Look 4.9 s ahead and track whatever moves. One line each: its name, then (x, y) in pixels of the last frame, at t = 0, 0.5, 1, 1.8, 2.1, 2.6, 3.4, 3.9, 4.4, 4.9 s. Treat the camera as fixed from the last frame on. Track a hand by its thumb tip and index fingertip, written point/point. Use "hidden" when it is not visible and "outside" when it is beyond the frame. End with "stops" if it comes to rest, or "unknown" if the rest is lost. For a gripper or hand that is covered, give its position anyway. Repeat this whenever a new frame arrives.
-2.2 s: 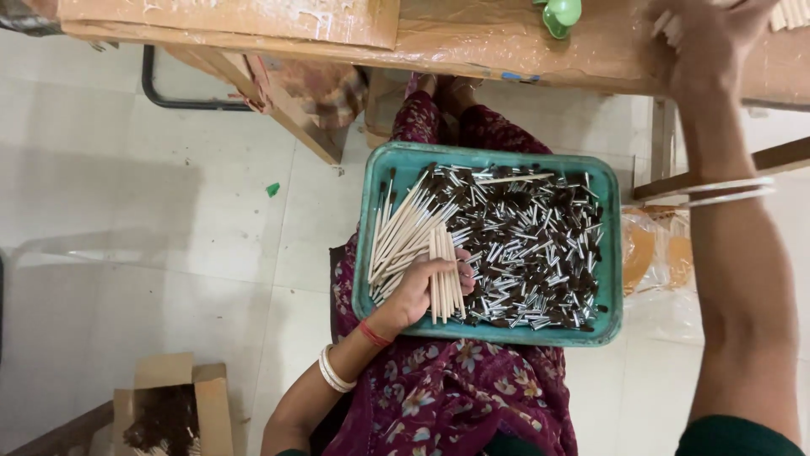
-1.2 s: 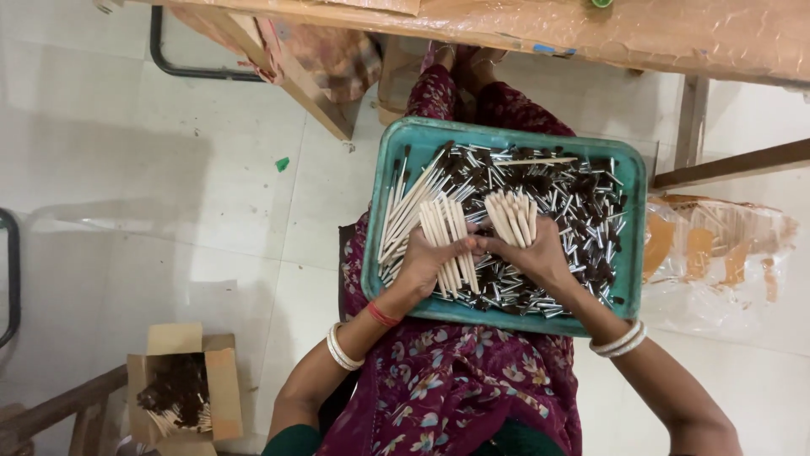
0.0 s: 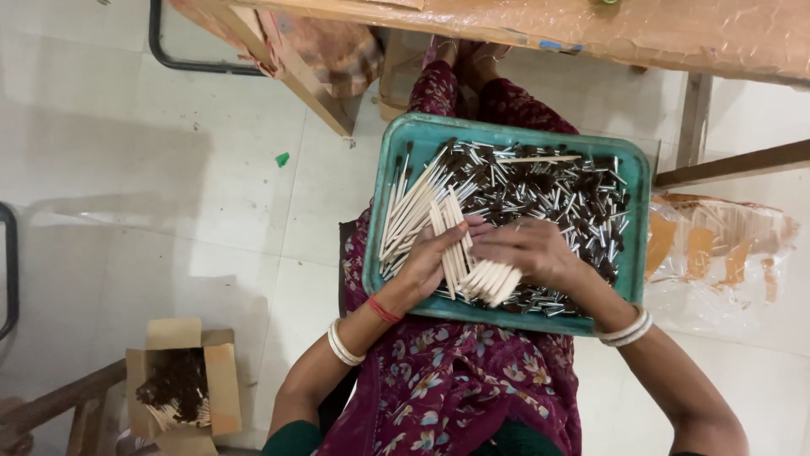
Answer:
large bundle of wooden sticks: (494, 276) (519, 257) (515, 210) (485, 279) (479, 292) (486, 290) (635, 186) (646, 160) outside outside
small bunch of wooden sticks: (452, 243) (456, 249) (461, 248) (451, 235) (455, 228) (476, 225) hidden hidden hidden hidden
single wooden stick: (540, 158) (540, 158) (540, 158) (540, 158) (540, 158) (540, 158) (593, 150) (628, 144) hidden hidden
left hand: (461, 223)/(474, 216) (462, 224)/(480, 220) (476, 237)/(484, 219) (456, 219)/(477, 207) (464, 226)/(482, 216) (468, 228)/(494, 215) (533, 160)/(539, 158) (583, 170)/(583, 151) (624, 124)/(649, 100) outside
right hand: (484, 249)/(473, 248) (500, 224)/(493, 228) (488, 234)/(493, 218) (471, 252)/(457, 257) (461, 272)/(454, 269) (473, 264)/(465, 256) (607, 176)/(625, 155) (603, 155)/(631, 125) outside outside

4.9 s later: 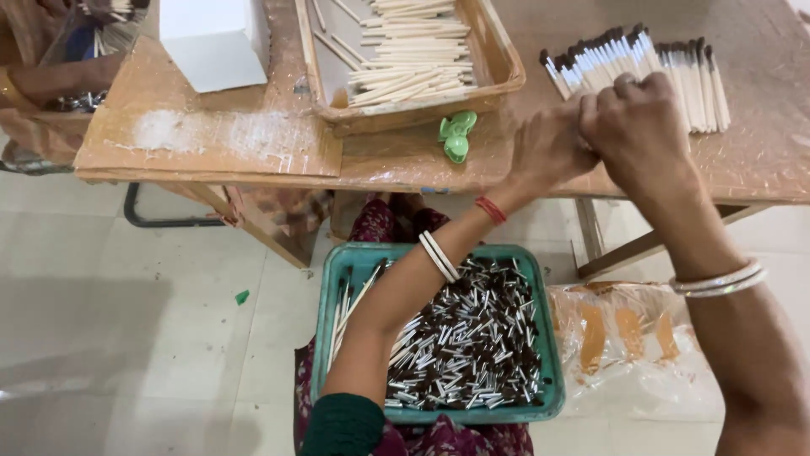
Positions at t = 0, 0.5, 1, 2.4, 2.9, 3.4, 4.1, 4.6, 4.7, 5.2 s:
large bundle of wooden sticks: (547, 104) (560, 109) (569, 104) (546, 126) (543, 123) (544, 124) (550, 126) outside outside (251, 32)
white box: (213, 35) (213, 35) (213, 35) (213, 35) (213, 35) (213, 35) (176, 75) (143, 32) (118, 27) (91, 21)
left hand: (586, 137)/(583, 84) (584, 147)/(567, 98) (565, 131)/(545, 102) (547, 168)/(547, 118) (541, 156)/(530, 118) (538, 160)/(522, 107) (242, 109)/(142, 91) (184, 104)/(165, 108) (173, 114)/(156, 114) (158, 112)/(146, 111)
right hand: (601, 121)/(605, 108) (527, 111)/(559, 50) (537, 91)/(565, 63) (523, 122)/(524, 105) (514, 121)/(525, 108) (514, 109)/(519, 95) (540, 92)/(554, 88) outside outside (228, 12)/(224, 6)

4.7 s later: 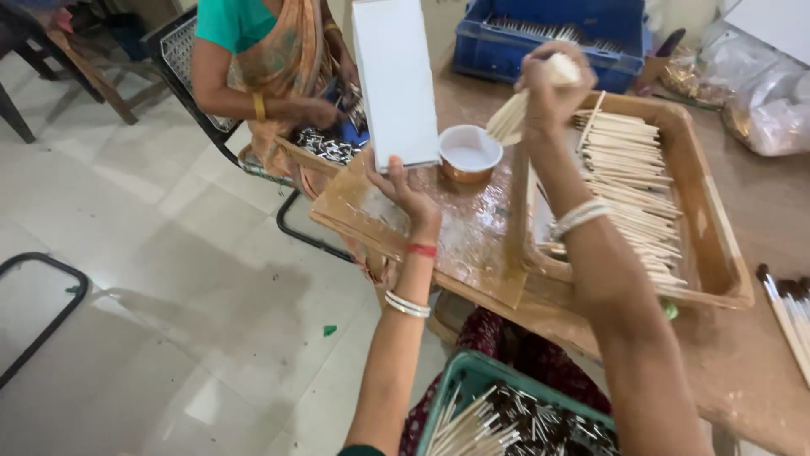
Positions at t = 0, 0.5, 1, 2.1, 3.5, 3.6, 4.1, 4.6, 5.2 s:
large bundle of wooden sticks: (532, 99) (472, 107) (486, 97) (441, 203) (479, 436) (480, 440) outside outside (457, 436)
white box: (396, 82) (381, 72) (390, 75) (453, 138) hidden hidden hidden hidden hidden
left hand: (392, 159)/(371, 148) (384, 154)/(366, 143) (392, 153)/(368, 144) (314, 306)/(291, 293) outside/(483, 450) outside/(483, 452) outside outside (439, 454)/(448, 430)
right hand: (529, 59)/(539, 57) (463, 85)/(463, 80) (489, 62)/(494, 60) (417, 186)/(422, 183) outside outside outside outside outside/(528, 443)

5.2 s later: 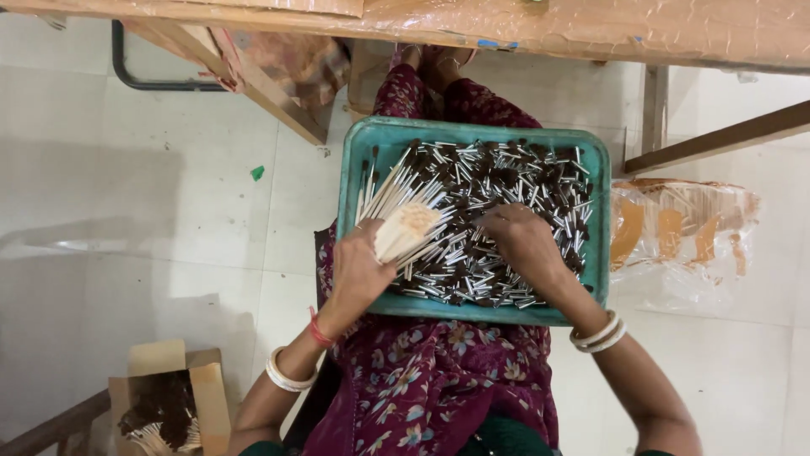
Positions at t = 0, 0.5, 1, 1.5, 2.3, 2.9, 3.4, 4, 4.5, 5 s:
large bundle of wooden sticks: (405, 233) (415, 245) (419, 252) (422, 251) (403, 226) (419, 246) (420, 245) (394, 219) (409, 237) (412, 242)
left hand: (392, 255)/(394, 231) (432, 272)/(425, 239) (434, 280)/(437, 252) (436, 280)/(430, 240) (406, 248)/(395, 222) (440, 276)/(441, 257) (439, 278)/(436, 251) (418, 247)/(411, 230) (430, 259)/(429, 245) (431, 273)/(431, 260)
right hand: (489, 225)/(478, 212) (506, 232)/(487, 229) (498, 229)/(489, 226) (498, 228)/(489, 226) (493, 230)/(471, 228) (511, 218)/(508, 212) (497, 225)/(499, 225) (506, 220)/(502, 211) (506, 229)/(492, 225) (508, 231)/(502, 222)

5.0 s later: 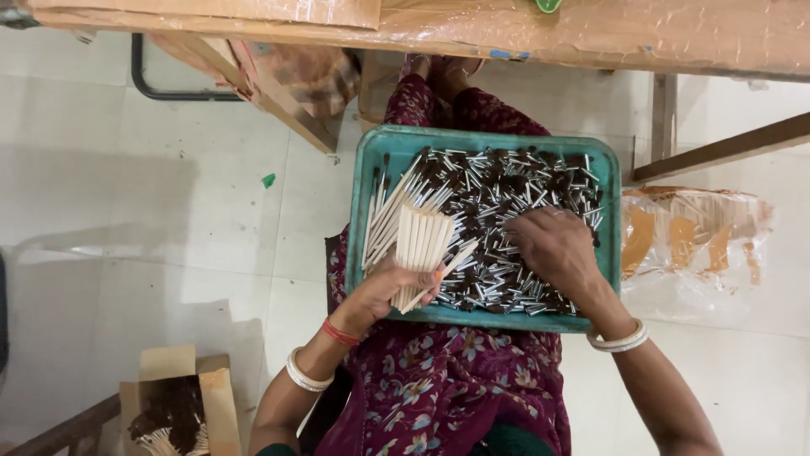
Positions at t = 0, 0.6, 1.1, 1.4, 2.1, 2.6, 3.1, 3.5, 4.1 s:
large bundle of wooden sticks: (421, 247) (430, 255) (445, 269) (412, 241) (429, 249) (432, 250) (398, 232) (441, 265) (430, 259)
brush tip with metal ferrule: hidden hidden hidden hidden (512, 221) (494, 237) hidden hidden hidden
brush tip with metal ferrule: hidden hidden hidden hidden hidden hidden hidden (531, 215) (509, 233)
left hand: (441, 277)/(440, 265) (445, 287)/(446, 273) (438, 288)/(437, 263) (413, 264)/(408, 237) (453, 276)/(446, 258) (455, 278)/(453, 260) (433, 253)/(428, 236) (447, 290)/(449, 280) (452, 284)/(447, 271)
right hand: (517, 236)/(511, 227) (504, 240)/(494, 234) (488, 242)/(477, 243) (497, 208)/(494, 192) (517, 217)/(512, 214) (501, 231)/(497, 229) (489, 231)/(485, 212) (550, 225)/(531, 219) (520, 229)/(515, 223)

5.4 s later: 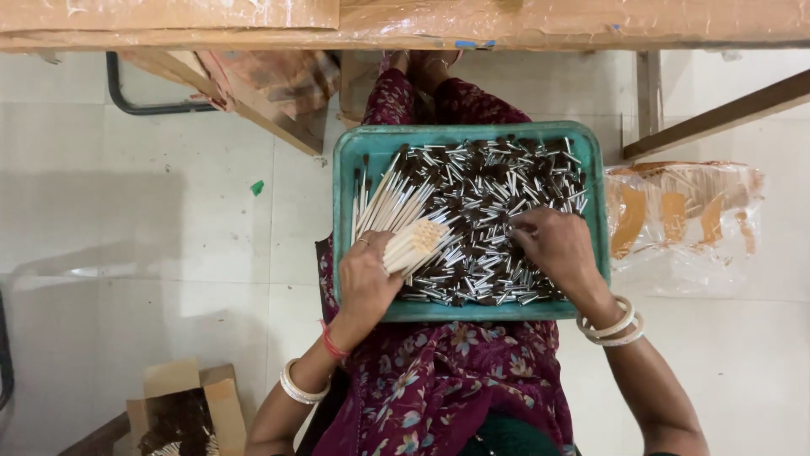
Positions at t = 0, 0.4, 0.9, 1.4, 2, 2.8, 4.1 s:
large bundle of wooden sticks: (411, 247) (406, 251) (420, 263) (435, 270) (403, 244) (419, 260) (415, 252)
brush tip with metal ferrule: hidden (509, 228) (491, 247) (473, 243) hidden hidden hidden
left hand: (397, 265)/(393, 237) (429, 272)/(426, 259) (439, 290)/(439, 271) (430, 287)/(429, 265) (421, 270)/(420, 259) (438, 291)/(437, 279) (434, 282)/(426, 265)
right hand: (509, 231)/(510, 220) (516, 234)/(515, 225) (501, 238)/(489, 235) (480, 234)/(473, 234) (507, 226)/(494, 219) (486, 243)/(488, 242) (501, 199)/(503, 190)

